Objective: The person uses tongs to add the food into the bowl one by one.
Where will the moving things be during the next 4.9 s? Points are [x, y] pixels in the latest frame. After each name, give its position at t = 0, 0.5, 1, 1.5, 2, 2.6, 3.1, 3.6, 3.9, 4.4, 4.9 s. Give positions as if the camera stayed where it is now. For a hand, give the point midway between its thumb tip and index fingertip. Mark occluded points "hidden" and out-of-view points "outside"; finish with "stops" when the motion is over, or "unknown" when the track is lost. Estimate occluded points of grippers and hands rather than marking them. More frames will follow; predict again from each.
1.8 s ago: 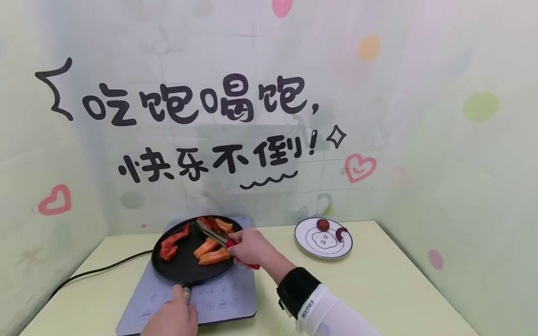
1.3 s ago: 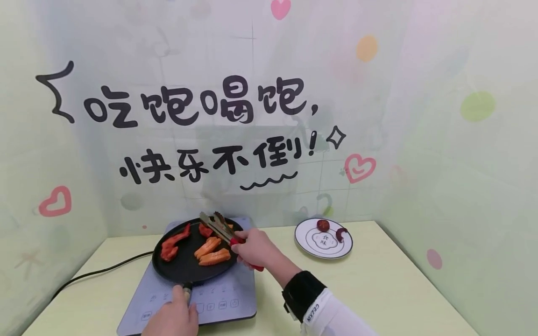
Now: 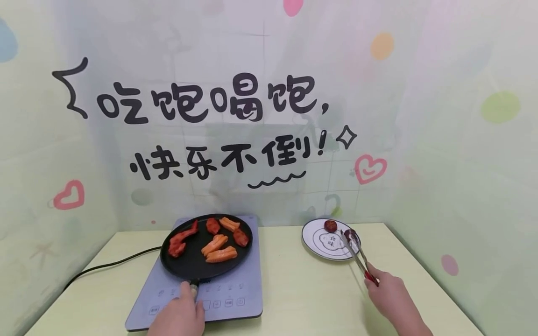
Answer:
metal tongs with red handles: [360, 259] [362, 262] [358, 260] [357, 262] [357, 262] [357, 262] [356, 262] [356, 261] [355, 261] [341, 253] [329, 246]
curved dark red food piece: [350, 234] [350, 234] [348, 234] [346, 235] [346, 237] [346, 236] [345, 236] [345, 237] [343, 237] [327, 224] [314, 215]
right hand: [358, 271] [359, 274] [356, 275] [356, 276] [357, 277] [356, 277] [356, 277] [355, 277] [353, 275] [339, 269] [328, 262]

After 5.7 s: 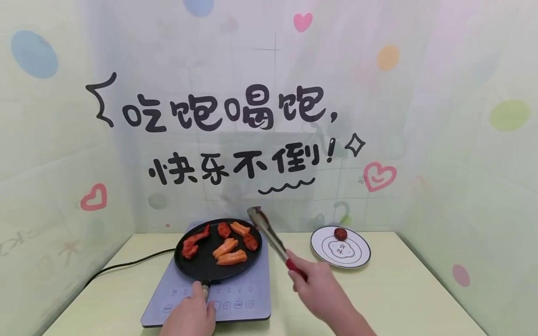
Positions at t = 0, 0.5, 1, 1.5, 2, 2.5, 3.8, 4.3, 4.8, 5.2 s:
metal tongs with red handles: [277, 244] [235, 267] [230, 254] [229, 255] [226, 258] [237, 254] [352, 234] [357, 239] [352, 247] [350, 249]
curved dark red food piece: [256, 209] [212, 239] [216, 235] [216, 236] [214, 241] stops
right hand: [277, 261] [241, 286] [232, 268] [229, 270] [228, 272] [240, 268] [352, 250] [356, 251] [350, 264] [351, 268]

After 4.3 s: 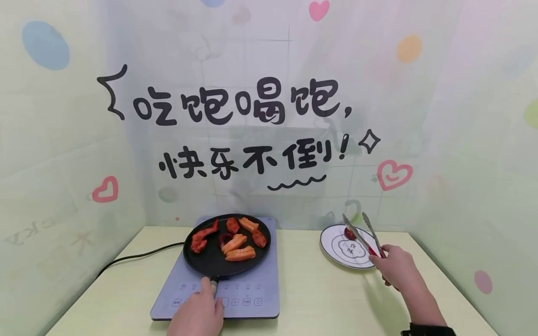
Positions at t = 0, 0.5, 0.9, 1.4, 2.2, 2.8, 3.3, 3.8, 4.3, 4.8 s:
metal tongs with red handles: [369, 240] [363, 247] [362, 250] [363, 249] [355, 236] [328, 230] [294, 231] [262, 251] [244, 273] [241, 282]
round reddish-brown meat piece: [350, 233] [350, 233] [352, 233] [352, 233] [340, 219] [310, 207] [269, 200] [234, 220] [216, 246] [214, 259]
right hand: [368, 252] [361, 265] [363, 269] [363, 268] [356, 251] [329, 250] [298, 255] [268, 271] [252, 294] [248, 299]

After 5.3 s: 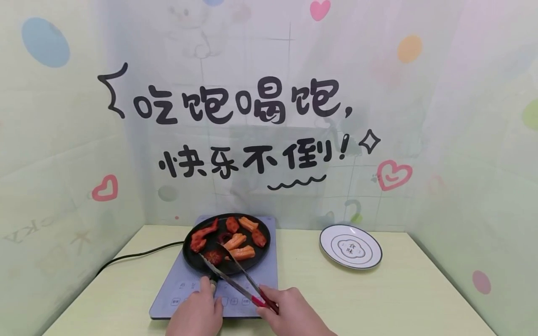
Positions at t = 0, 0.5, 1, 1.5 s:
metal tongs with red handles: [240, 281] [252, 263] [296, 249] [371, 264]
right hand: [248, 298] [258, 286] [299, 269] [370, 287]

